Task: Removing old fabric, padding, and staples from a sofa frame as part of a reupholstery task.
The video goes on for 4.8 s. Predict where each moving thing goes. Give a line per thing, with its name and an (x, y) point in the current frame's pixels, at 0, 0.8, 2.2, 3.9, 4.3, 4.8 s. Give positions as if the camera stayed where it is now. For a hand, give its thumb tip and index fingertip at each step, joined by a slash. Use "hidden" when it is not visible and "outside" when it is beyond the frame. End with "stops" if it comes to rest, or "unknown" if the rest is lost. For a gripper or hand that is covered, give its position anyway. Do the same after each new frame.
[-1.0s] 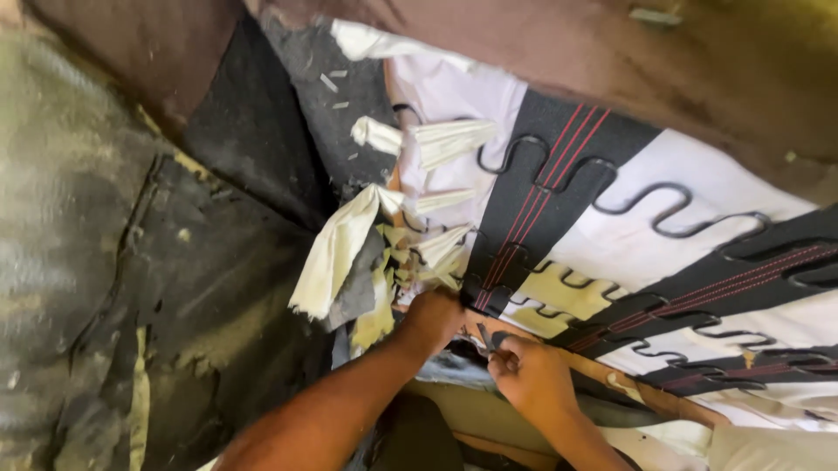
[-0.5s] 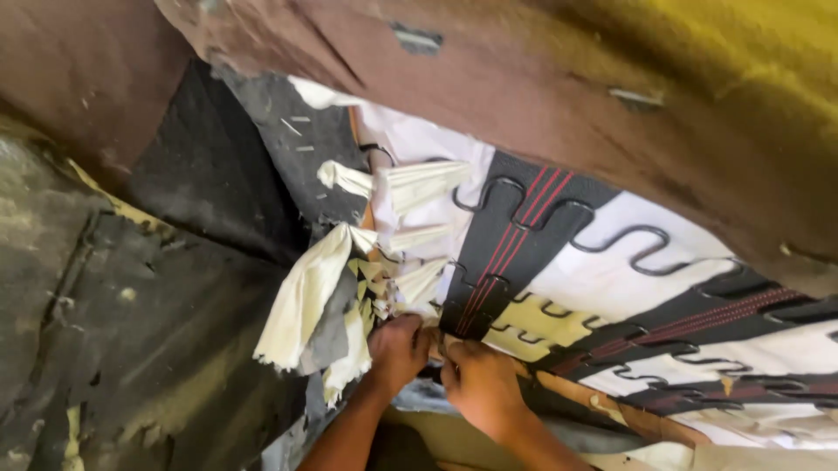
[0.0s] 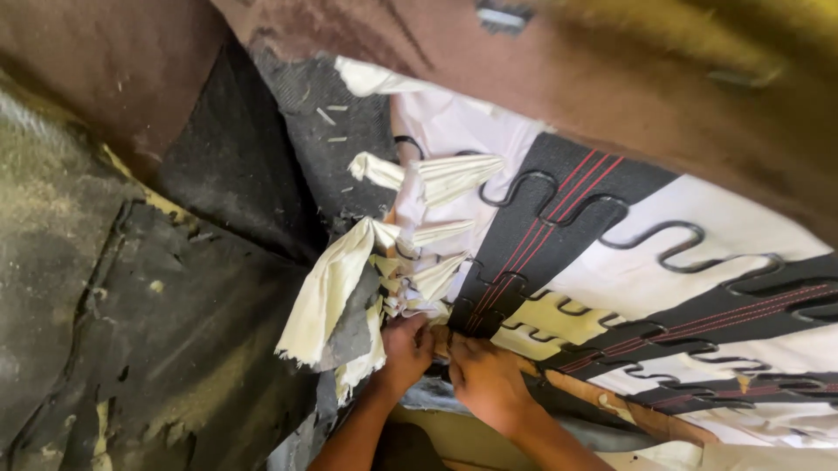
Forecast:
flat metal cutter blade: hidden hidden hidden (505, 458) (511, 465) (536, 458)
left hand: (427, 329)/(425, 326) (424, 325)/(422, 321) (440, 323)/(441, 323) (451, 320)/(431, 299) (440, 310)/(429, 304) (489, 380)/(473, 349)
right hand: (455, 362)/(456, 352) (441, 340)/(444, 340) (444, 336)/(447, 328) (509, 457)/(514, 465) (514, 446)/(511, 455) (545, 446)/(541, 452)

